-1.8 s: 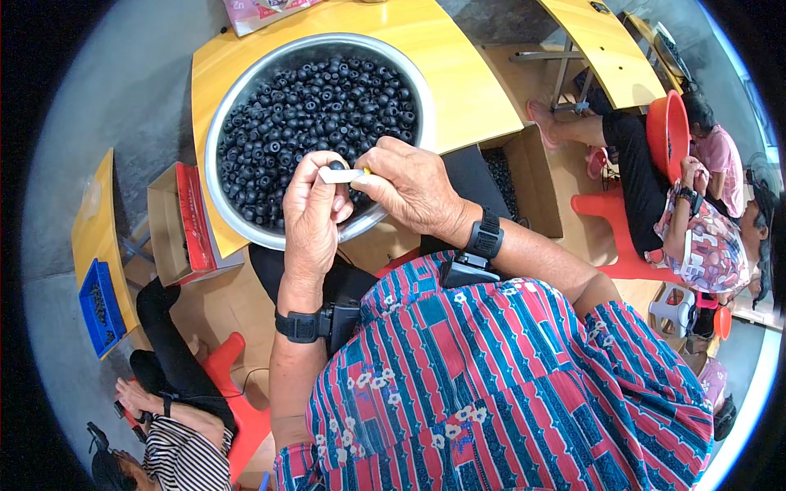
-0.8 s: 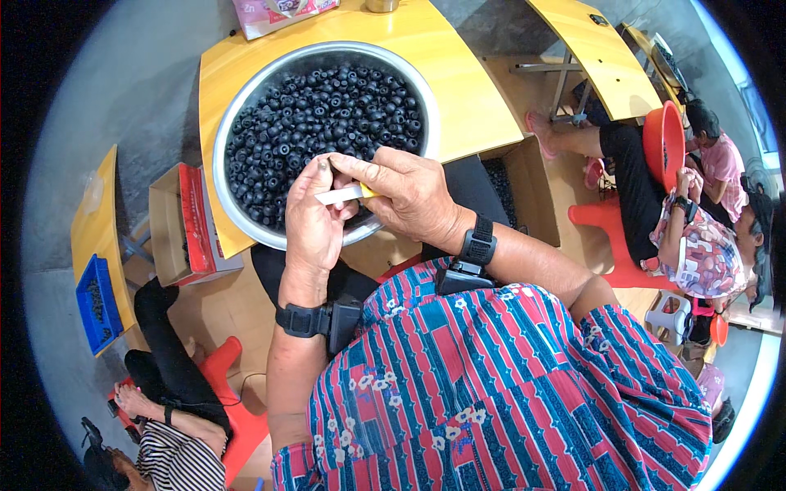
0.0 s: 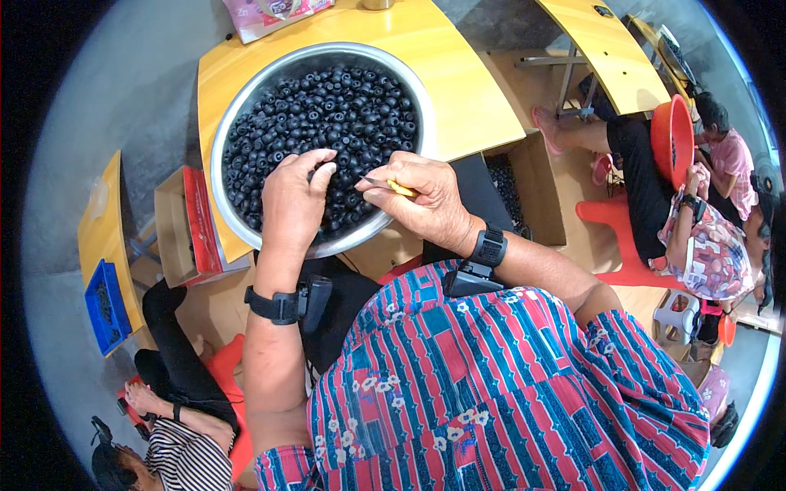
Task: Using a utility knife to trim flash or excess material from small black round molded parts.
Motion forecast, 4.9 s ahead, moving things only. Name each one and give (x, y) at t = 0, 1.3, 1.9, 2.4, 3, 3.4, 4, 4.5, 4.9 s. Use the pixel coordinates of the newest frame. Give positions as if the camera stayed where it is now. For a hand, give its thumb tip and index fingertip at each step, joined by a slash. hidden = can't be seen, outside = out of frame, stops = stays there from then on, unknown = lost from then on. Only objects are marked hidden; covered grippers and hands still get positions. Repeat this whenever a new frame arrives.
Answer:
yellow utility knife: (392, 185) (383, 166) (385, 164) (386, 163) (366, 180) stops
small black round part: hidden (356, 172) (364, 177) (366, 176) (337, 171) stops
left hand: (325, 168)/(328, 153) (349, 178)/(350, 161) (355, 174)/(360, 161) (355, 177)/(361, 169) (330, 173)/(341, 167) stops
right hand: (368, 197)/(370, 188) (362, 183)/(351, 158) (363, 189)/(354, 169) (364, 189)/(355, 169) (362, 190)/(365, 180) stops

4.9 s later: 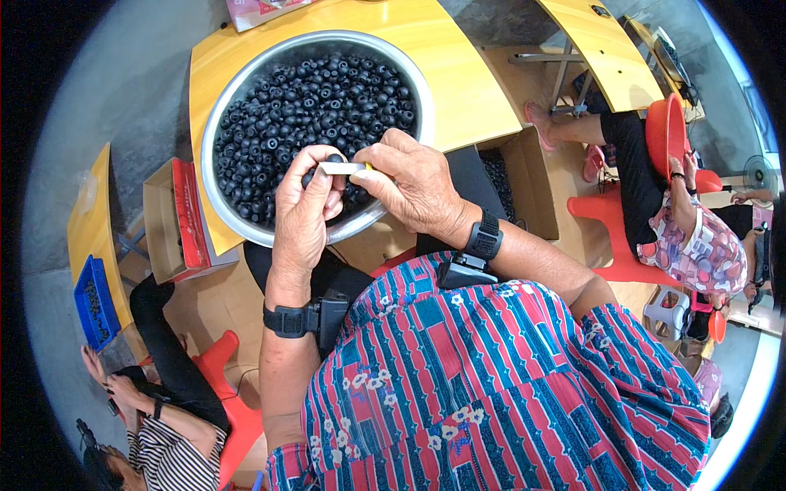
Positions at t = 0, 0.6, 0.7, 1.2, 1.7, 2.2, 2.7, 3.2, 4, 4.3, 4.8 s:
left hand: (326, 163)/(341, 156) (326, 164)/(338, 154) (326, 165)/(339, 154) (324, 163)/(338, 158) (325, 167)/(337, 156) (320, 159)/(335, 153) (313, 158)/(327, 151) (317, 159)/(334, 154) (308, 159)/(331, 164) stops
right hand: (358, 179)/(360, 164) (359, 178)/(361, 164) (357, 179)/(359, 165) (357, 178)/(361, 164) (357, 173)/(361, 162) (353, 172)/(335, 147) (344, 165)/(336, 151) (351, 169)/(348, 159) (342, 187)/(350, 164) (342, 183)/(350, 165) (341, 178)/(359, 167)

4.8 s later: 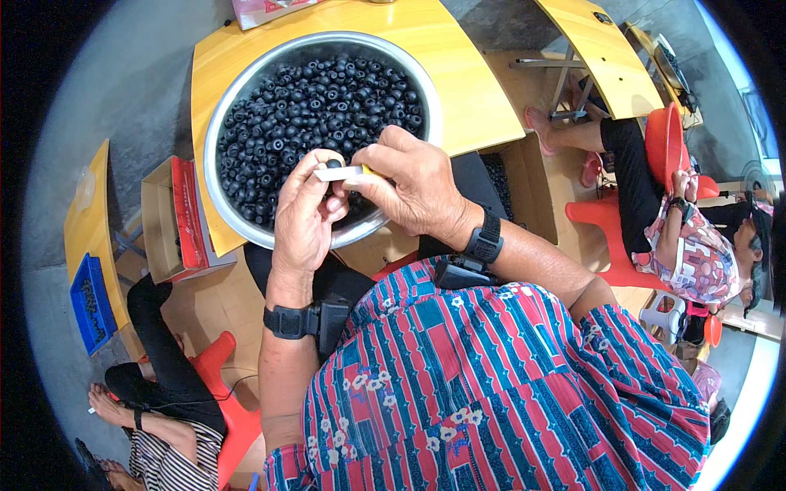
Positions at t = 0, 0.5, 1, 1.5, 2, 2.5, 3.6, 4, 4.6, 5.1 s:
yellow utility knife: (362, 171) (364, 162) (352, 190) (418, 139) (411, 140) (406, 142) (385, 155) (383, 154) (390, 155) (377, 175)
left hand: (319, 164)/(340, 168) (319, 163)/(341, 156) (315, 159)/(337, 154) (253, 152)/(276, 147) (326, 196)/(324, 186) (344, 185)/(337, 178) (336, 159)/(355, 153) (339, 163)/(356, 158) (337, 163)/(353, 162) (336, 164)/(353, 163)
right hand: (350, 182)/(367, 172) (351, 176)/(345, 155) (357, 190)/(329, 154) (391, 145)/(382, 137) (386, 148)/(378, 141) (382, 151)/(374, 145) (363, 176)/(350, 155) (357, 183)/(350, 159) (366, 175)/(367, 156) (365, 188)/(368, 171)

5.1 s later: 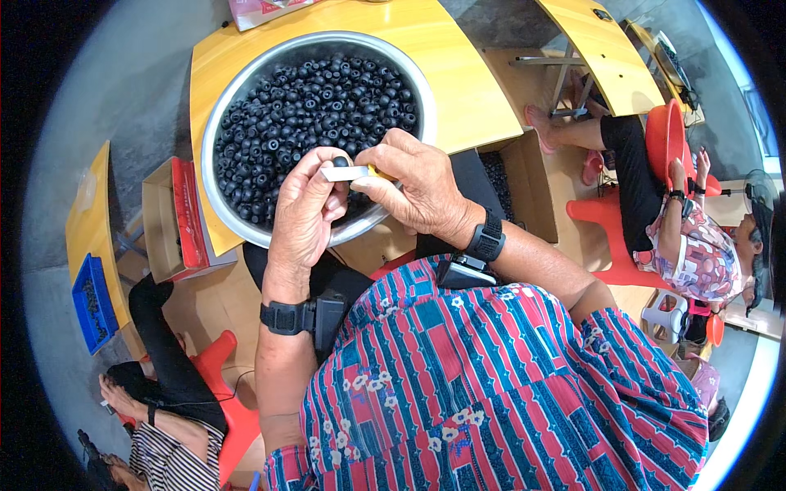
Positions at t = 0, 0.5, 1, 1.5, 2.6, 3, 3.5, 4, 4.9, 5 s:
yellow utility knife: (368, 172) (367, 171) (367, 170) (367, 170) (367, 170) (373, 145) (366, 166) (389, 188) (393, 226) (380, 204)
small black round part: hidden hidden hidden hidden hidden hidden hidden hidden (358, 217) (346, 197)
left hand: (327, 161)/(345, 160) (328, 165)/(344, 161) (327, 165)/(343, 161) (327, 165)/(343, 160) (328, 161)/(346, 159) (328, 165)/(343, 159) (322, 159)/(339, 151) (331, 165)/(355, 157) (335, 204)/(356, 201) (331, 200)/(353, 195)
right hand: (356, 185)/(360, 167) (355, 185)/(363, 169) (356, 183)/(362, 168) (355, 181)/(363, 168) (354, 183)/(361, 167) (365, 155)/(375, 150) (351, 173)/(336, 147) (367, 180)/(357, 156) (371, 243)/(385, 206) (365, 236)/(381, 197)

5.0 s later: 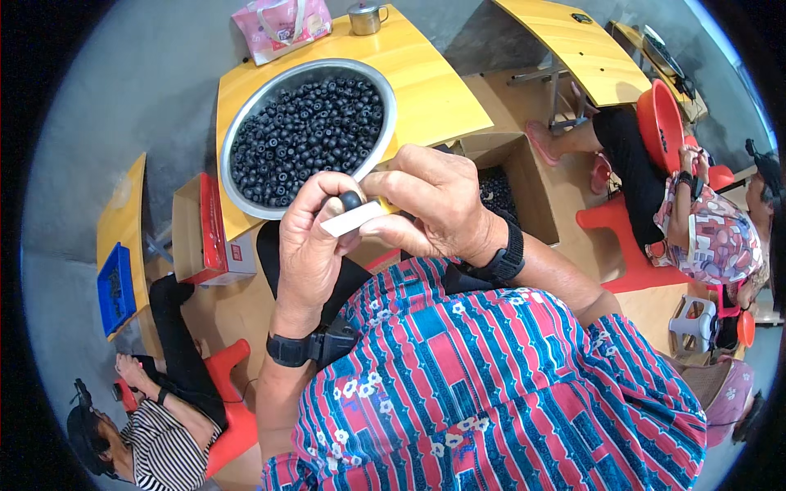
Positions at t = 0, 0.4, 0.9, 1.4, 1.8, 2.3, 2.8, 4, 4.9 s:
yellow utility knife: (381, 206) (380, 202) (382, 202) (400, 211) (385, 190) (416, 166) (419, 173) (468, 168) (460, 177)
small black round part: (350, 200) (352, 198) (355, 194) (375, 205) (361, 187) (373, 181) hidden hidden hidden
left hand: (336, 201)/(357, 199) (335, 194)/(357, 193) (338, 194)/(357, 191) (359, 204)/(380, 202) (344, 186)/(363, 184) (357, 182)/(377, 177) (377, 152)/(396, 148) (437, 152)/(456, 144) (342, 147)/(338, 135)
right hand: (368, 236)/(382, 200) (365, 227)/(382, 192) (370, 218)/(384, 185) (390, 236)/(407, 201) (374, 205)/(390, 180) (394, 182)/(389, 158) (413, 169)/(408, 146) (455, 166)/(452, 154) (444, 175)/(439, 167)

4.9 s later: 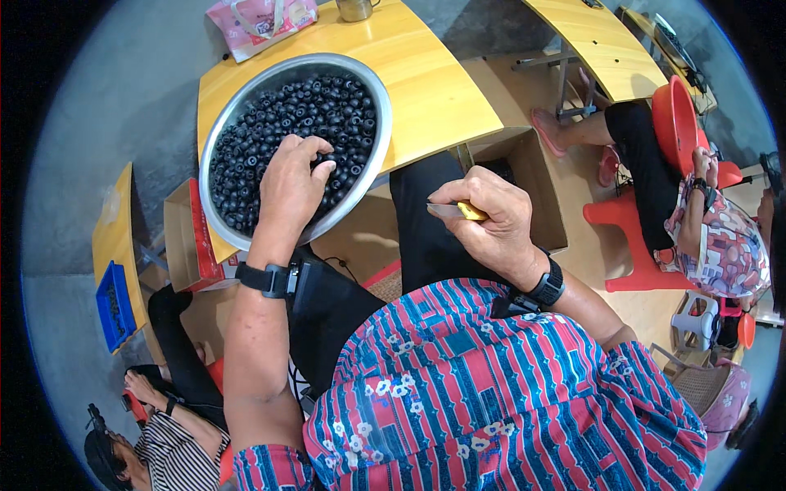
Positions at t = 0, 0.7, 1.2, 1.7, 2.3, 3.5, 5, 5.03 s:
yellow utility knife: (462, 211) (401, 218) (406, 214) (392, 236) (390, 242) (386, 241) (396, 228) (397, 228)
left hand: (327, 164)/(323, 150) (351, 230)/(372, 213) (356, 229)/(377, 217) (345, 237)/(369, 236) (337, 240)/(372, 237) (341, 234)/(374, 239) (353, 226)/(372, 219) (354, 226)/(371, 219)
right hand: (443, 208)/(441, 199) (380, 252)/(364, 220) (386, 238)/(384, 218) (385, 255)/(401, 236) (384, 260)/(399, 238) (382, 257)/(394, 237) (379, 238)/(367, 213) (380, 237)/(367, 213)

